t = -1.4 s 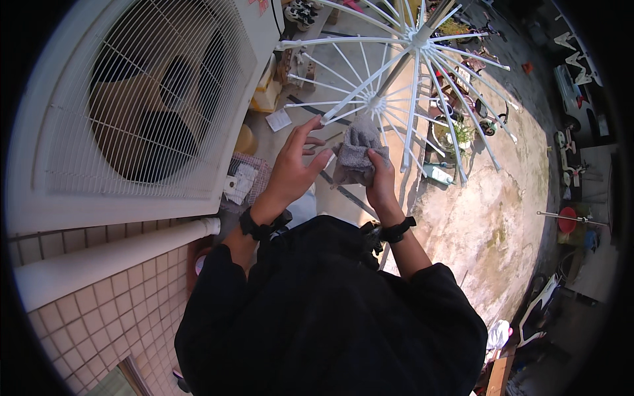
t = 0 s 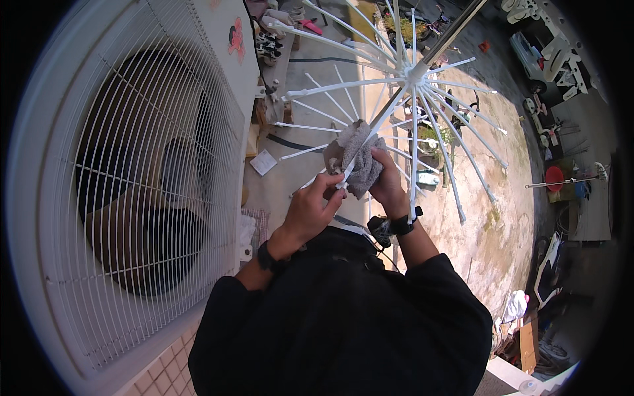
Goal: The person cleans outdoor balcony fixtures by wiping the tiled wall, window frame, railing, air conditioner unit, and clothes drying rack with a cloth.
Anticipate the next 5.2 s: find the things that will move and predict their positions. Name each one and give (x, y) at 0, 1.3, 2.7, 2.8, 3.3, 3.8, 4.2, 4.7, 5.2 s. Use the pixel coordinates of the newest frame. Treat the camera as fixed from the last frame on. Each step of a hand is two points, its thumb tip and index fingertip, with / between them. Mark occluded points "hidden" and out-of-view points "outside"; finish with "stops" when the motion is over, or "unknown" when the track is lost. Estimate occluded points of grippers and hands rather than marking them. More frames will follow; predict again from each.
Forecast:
grey cloth: (354, 158) (379, 136) (393, 180) (398, 173) (371, 170) (387, 137) (376, 171) (379, 162) (402, 194)
left hand: (342, 194)/(340, 178) (344, 192)/(343, 175) (340, 196)/(334, 169) (371, 212)/(371, 176) (392, 214)/(400, 185) (392, 205)/(400, 175) (383, 203)/(391, 175) (383, 213)/(393, 183) (357, 201)/(365, 177)
right hand: (372, 150)/(357, 141) (387, 128)/(389, 107) (418, 169)/(400, 160) (425, 162)/(403, 153) (407, 164)/(384, 149) (408, 120)/(395, 110) (392, 152)/(377, 148) (398, 142)/(383, 142) (421, 176)/(405, 173)

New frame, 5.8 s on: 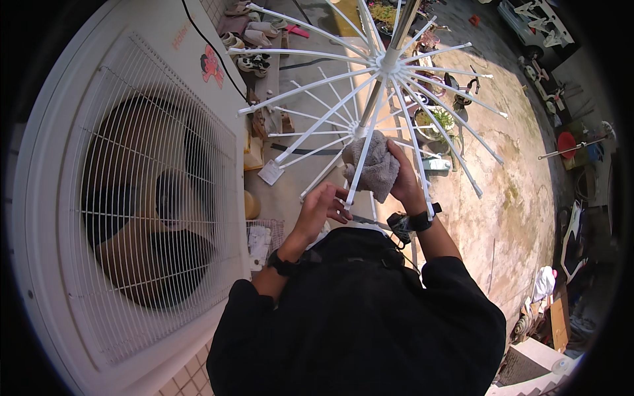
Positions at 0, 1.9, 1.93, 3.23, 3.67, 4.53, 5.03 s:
grey cloth: (371, 164) (354, 125) (354, 125) (356, 187) (379, 170) (370, 119) (367, 148)
left hand: (329, 183)/(343, 188) (330, 179)/(335, 197) (330, 181)/(335, 198) (357, 198)/(351, 179) (356, 176)/(357, 169) (378, 186)/(384, 199) (365, 192)/(373, 204)
right hand: (390, 142)/(371, 142) (378, 84)/(356, 86) (379, 83)/(357, 86) (371, 155)/(344, 160) (392, 159)/(385, 155) (387, 98)/(373, 99) (376, 127)/(365, 128)

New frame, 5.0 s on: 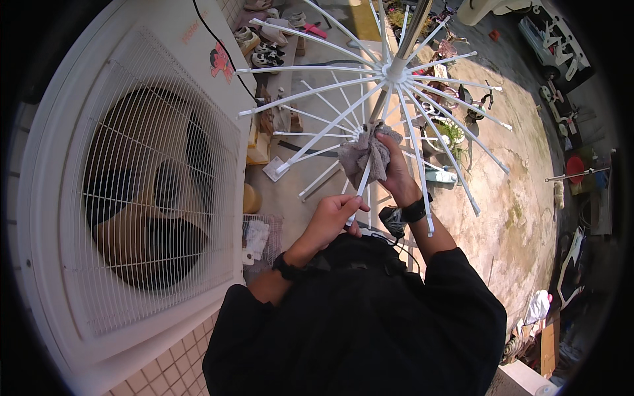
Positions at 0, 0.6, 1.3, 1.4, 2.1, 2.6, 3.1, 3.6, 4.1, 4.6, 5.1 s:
grey cloth: (367, 155) (375, 187) (363, 177) (365, 172) (362, 192) (370, 144) (365, 190) (308, 227) (209, 281) (189, 198) (201, 236)
left hand: (358, 199)/(366, 211) (331, 185)/(344, 199) (367, 212)/(375, 223) (365, 212)/(374, 224) (359, 211)/(366, 224) (368, 210)/(377, 221) (343, 209)/(353, 216) (329, 252)/(294, 226) (235, 297)/(198, 297) (236, 226)/(201, 205) (235, 263)/(208, 251)
right hand: (377, 134)/(367, 135) (374, 184)/(371, 171) (381, 157)/(358, 156) (379, 151)/(362, 151) (367, 179)/(351, 169) (390, 121)/(374, 118) (373, 178)/(358, 172) (312, 237)/(302, 209) (223, 276)/(197, 272) (197, 212)/(190, 186) (214, 253)/(206, 217)

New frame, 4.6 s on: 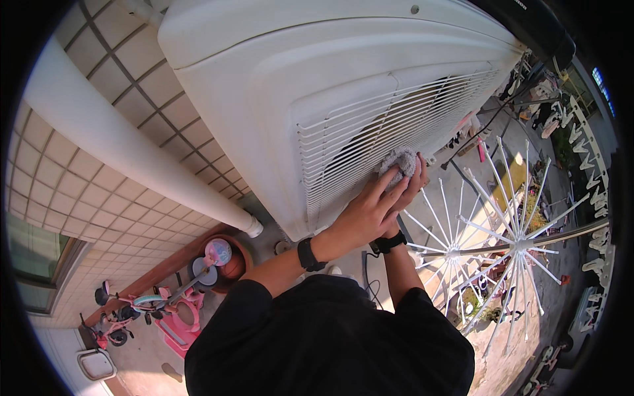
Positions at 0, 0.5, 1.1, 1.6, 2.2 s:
grey cloth: (398, 166) (366, 190) (347, 190) (314, 205) (302, 207)
left hand: (396, 217)/(406, 182) (366, 234)/(371, 207) (345, 237)/(343, 211) (296, 243)/(282, 223) (283, 226)/(282, 204)
right hand: (386, 177)/(409, 162) (347, 208)/(378, 185) (331, 223)/(353, 197) (288, 231)/(309, 218) (291, 228)/(279, 216)

